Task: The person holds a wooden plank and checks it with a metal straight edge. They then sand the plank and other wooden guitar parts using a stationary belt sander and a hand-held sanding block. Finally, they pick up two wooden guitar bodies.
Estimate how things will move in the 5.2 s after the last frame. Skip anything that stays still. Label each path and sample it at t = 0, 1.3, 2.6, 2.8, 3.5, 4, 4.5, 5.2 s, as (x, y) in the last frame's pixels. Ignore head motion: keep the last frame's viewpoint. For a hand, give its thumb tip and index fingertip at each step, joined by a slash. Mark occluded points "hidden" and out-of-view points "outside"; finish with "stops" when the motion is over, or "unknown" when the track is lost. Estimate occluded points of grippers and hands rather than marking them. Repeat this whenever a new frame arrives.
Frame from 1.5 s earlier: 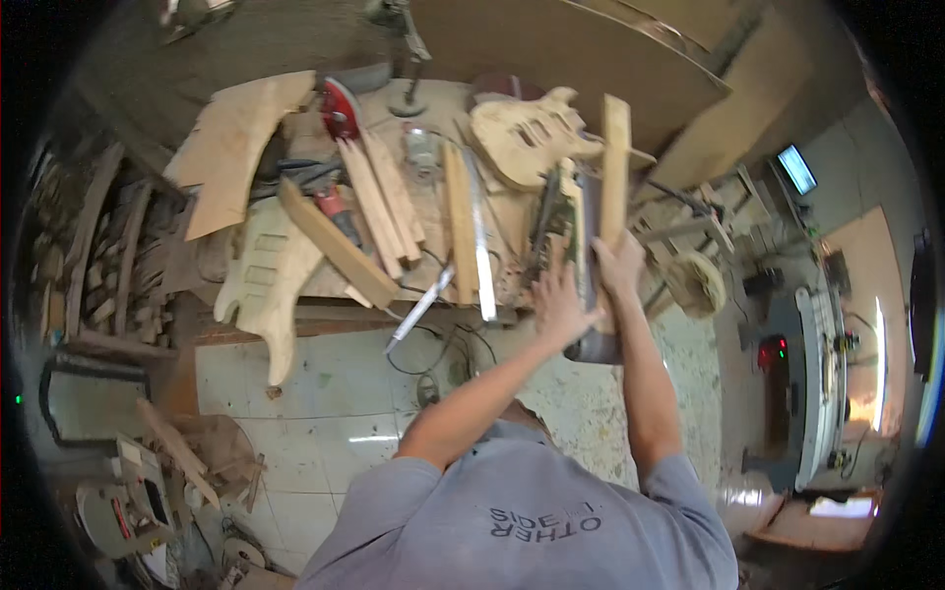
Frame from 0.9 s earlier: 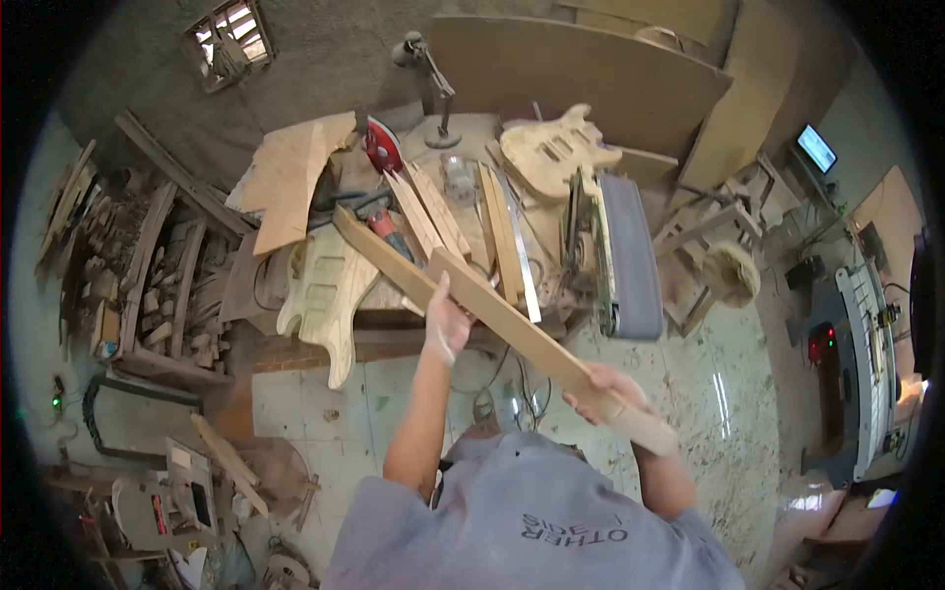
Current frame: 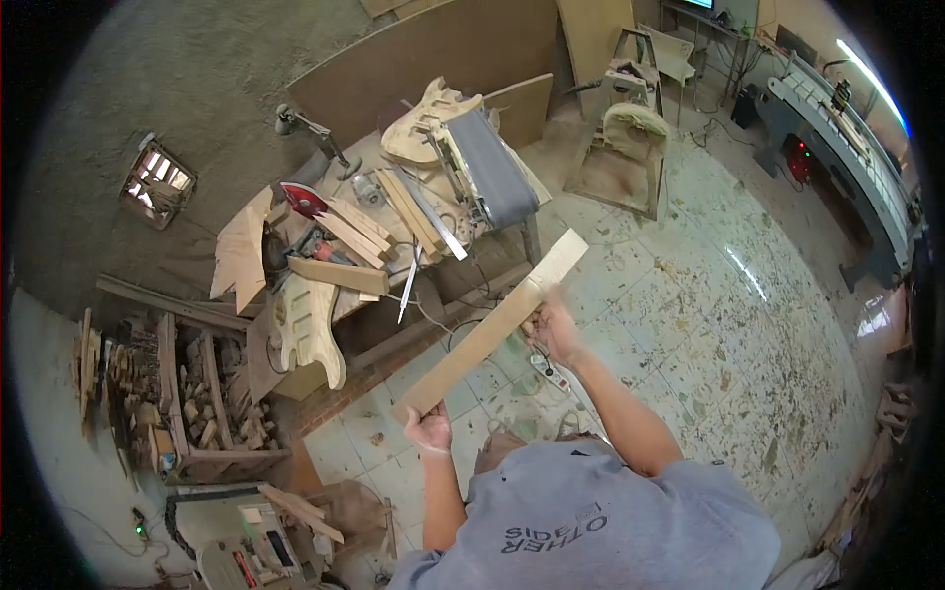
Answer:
wooden guitar neck plank: (495, 327) (394, 329) (354, 236) (376, 213) (398, 176) (396, 177) (387, 176) (369, 185)
steel straight edge ruler: (431, 214) (431, 214) (390, 169) (358, 105) (376, 48) (380, 46) (373, 47) (346, 64)
left hand: (406, 405)/(414, 392) (388, 403)/(391, 412) (365, 269)/(362, 262) (369, 247)/(374, 238) (390, 223)/(389, 208) (390, 226)/(383, 209) (383, 228)/(372, 204) (368, 238)/(356, 217)
right hand: (563, 281)/(511, 303) (395, 286)/(397, 284) (419, 226)/(422, 222) (394, 174)/(394, 153) (394, 123)/(399, 100) (396, 126)/(401, 102) (390, 130)/(395, 103) (370, 145)/(374, 122)

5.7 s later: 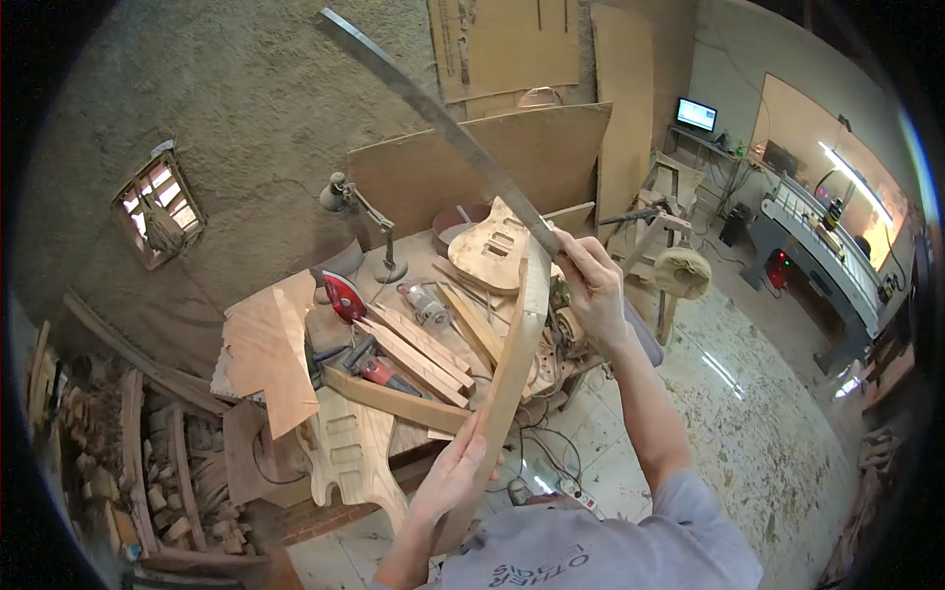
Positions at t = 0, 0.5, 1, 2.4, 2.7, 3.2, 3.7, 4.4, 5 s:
wooden guitar neck plank: (509, 376) (489, 414) (457, 449) (456, 452) (445, 455) (435, 453) (442, 455) (460, 429) (440, 398)
steel straight edge ruler: (461, 140) (435, 162) (406, 194) (399, 220) (414, 214) (444, 175) (458, 175) (453, 183) (508, 337)
left hand: (482, 437)/(489, 409) (460, 481)/(468, 443) (438, 491)/(445, 448) (446, 487)/(451, 451) (444, 480)/(452, 441) (446, 479)/(447, 424) (453, 487)/(455, 446) (465, 456)/(466, 412) (446, 445)/(445, 430)
right hand: (565, 260)/(559, 230) (557, 287)/(549, 258) (535, 322)/(525, 297) (520, 340)/(507, 314) (520, 325)/(509, 299) (525, 298)/(517, 268) (532, 297)/(522, 266) (535, 305)/(529, 278) (525, 360)/(524, 349)

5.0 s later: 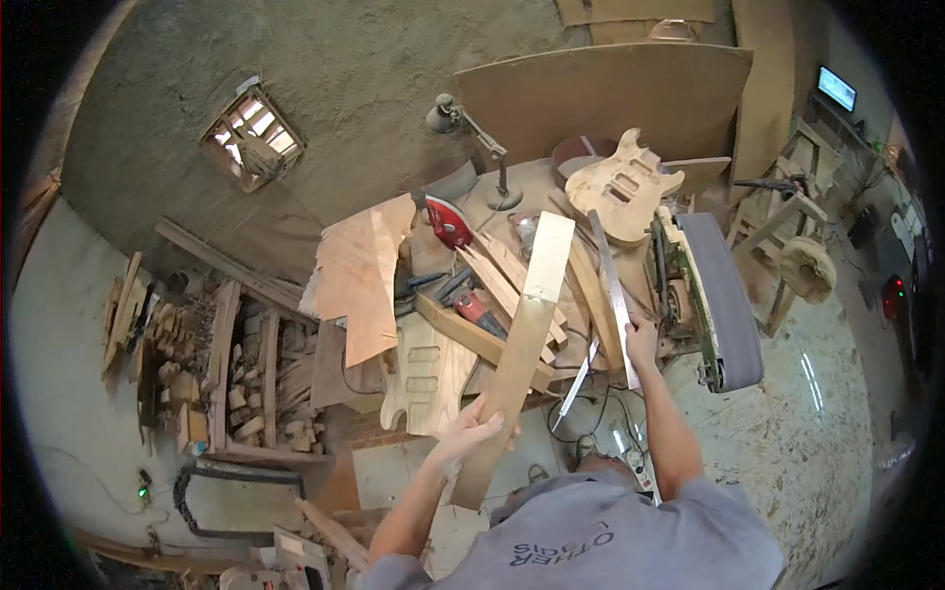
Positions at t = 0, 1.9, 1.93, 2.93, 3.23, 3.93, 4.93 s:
wooden guitar neck plank: (517, 361) (692, 227) (689, 228) (704, 225) (700, 221) stops
left hand: (508, 415)/(515, 394) (705, 323)/(671, 320) (705, 323)/(670, 319) (718, 318)/(695, 307) (716, 315)/(692, 305) (718, 313)/(689, 304) (719, 313)/(685, 303)
right hand: (626, 325)/(628, 312) (689, 249)/(707, 237) (688, 250)/(706, 238) (694, 241)/(712, 230) stops

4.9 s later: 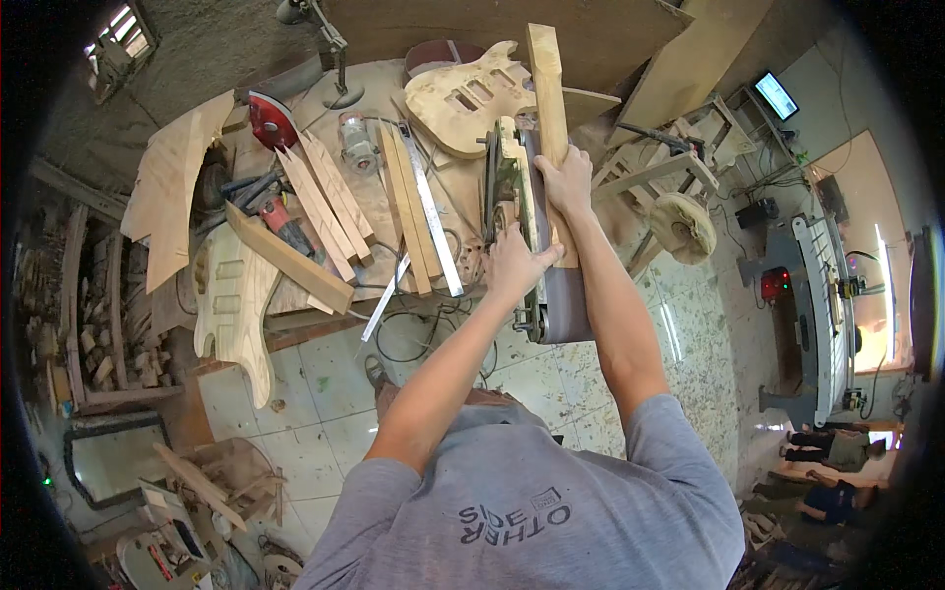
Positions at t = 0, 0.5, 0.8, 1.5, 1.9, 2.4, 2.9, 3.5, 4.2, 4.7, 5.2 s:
wooden guitar neck plank: (554, 140) (556, 140) (566, 137) (426, 246) (409, 191) (406, 188) (401, 173) (404, 181) (413, 194) (412, 189) (414, 183)
pair of wooden neck planks: (409, 208) (409, 208) (409, 208) (409, 208) (409, 208) (409, 208) (409, 208) (409, 208) (398, 202) (399, 196) (389, 181)
left hand: (558, 248)/(519, 229) (564, 255)/(514, 227) (567, 265)/(518, 226) (309, 332)/(306, 323) (291, 341)/(290, 333) (278, 359)/(277, 352) (268, 363)/(269, 358) (278, 351)/(280, 350) (289, 355)/(290, 353) (291, 360)/(291, 356) (294, 340)/(295, 337)
right hand: (539, 160)/(563, 151) (542, 163)/(566, 156) (550, 172)/(573, 165) (420, 293)/(437, 277) (404, 213)/(420, 194) (319, 280)/(328, 254) (402, 223)/(433, 199) (407, 241)/(432, 229) (418, 257)/(441, 231) (416, 259)/(436, 238) (409, 263)/(436, 236)

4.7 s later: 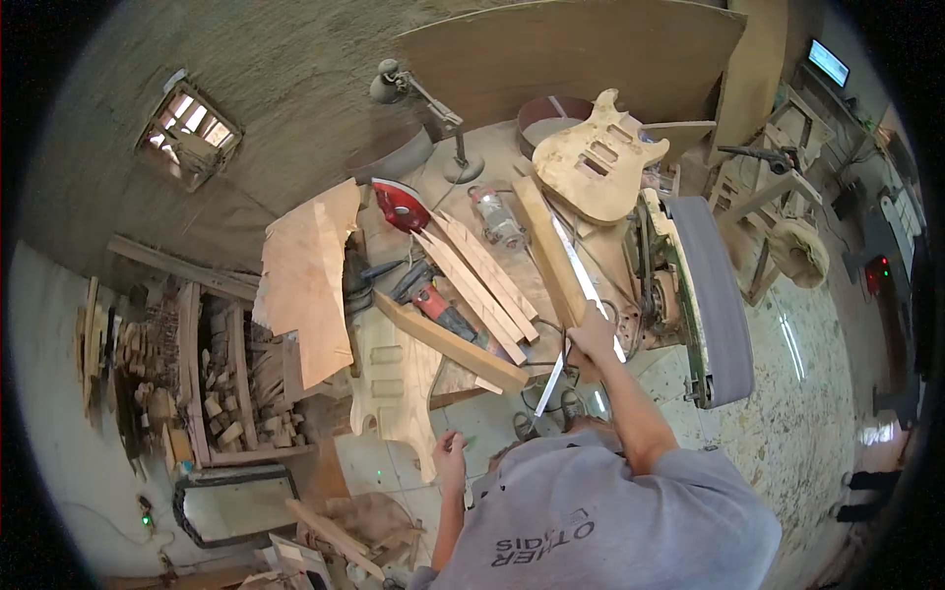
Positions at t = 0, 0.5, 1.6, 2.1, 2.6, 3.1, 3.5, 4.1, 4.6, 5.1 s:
wooden guitar neck plank: (558, 263) (556, 262) (449, 233) (448, 248) (483, 228) (506, 234) stops
pair of wooden neck planks: (548, 271) (539, 262) (451, 241) (451, 256) (470, 275) stops
wooden sanding block with green sandpaper: hidden hidden (546, 261) (546, 261) (546, 261) (546, 261) (546, 261) (537, 263) (539, 254) (546, 231)
left hand: (457, 435)/(454, 431) (460, 419)/(458, 414) (447, 476)/(444, 473) (437, 466)/(434, 463) (427, 463)/(424, 459) (434, 454)/(430, 451) (446, 472)/(439, 469) (463, 505)/(459, 503) (477, 486)/(471, 484) (486, 466)/(480, 463)
right hand: (573, 331)/(588, 308) (572, 339)/(592, 309) (489, 303)/(507, 278) (474, 299)/(497, 280) (514, 302)/(534, 288) (530, 309)/(546, 291) (541, 284)/(550, 285) (534, 274)/(550, 245) (532, 269)/(558, 230) (556, 247)/(560, 234)

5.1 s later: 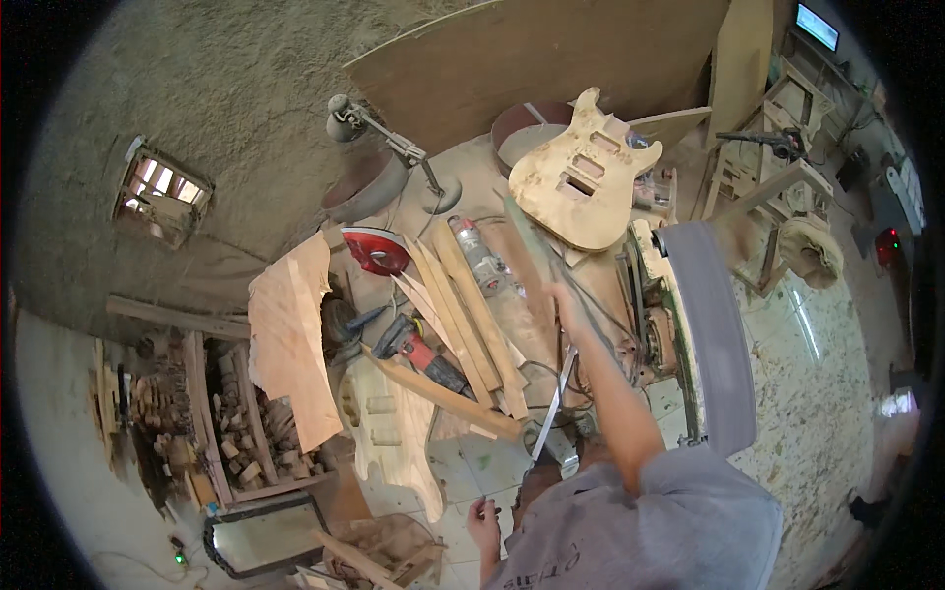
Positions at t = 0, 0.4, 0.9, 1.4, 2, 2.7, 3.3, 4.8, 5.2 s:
wooden sanding block with green sandpaper: (533, 263) (529, 287) (507, 318) (453, 349) (444, 359) (458, 352) (470, 372) (460, 396) (466, 389)
left hand: (489, 500)/(484, 496) (488, 470)/(486, 465) (482, 374)/(491, 358) (452, 367)/(441, 345) (424, 367)/(424, 342) (431, 356)/(432, 332) (439, 362)/(447, 338) (443, 394)/(489, 360) (458, 395)/(502, 392)
right hand: (544, 282)/(550, 263) (545, 306)/(540, 301) (528, 378)/(568, 311) (525, 389)/(529, 351) (516, 413)/(505, 385) (524, 404)/(514, 383) (518, 415)/(505, 399) (489, 475)/(465, 449) (504, 429)/(490, 409)

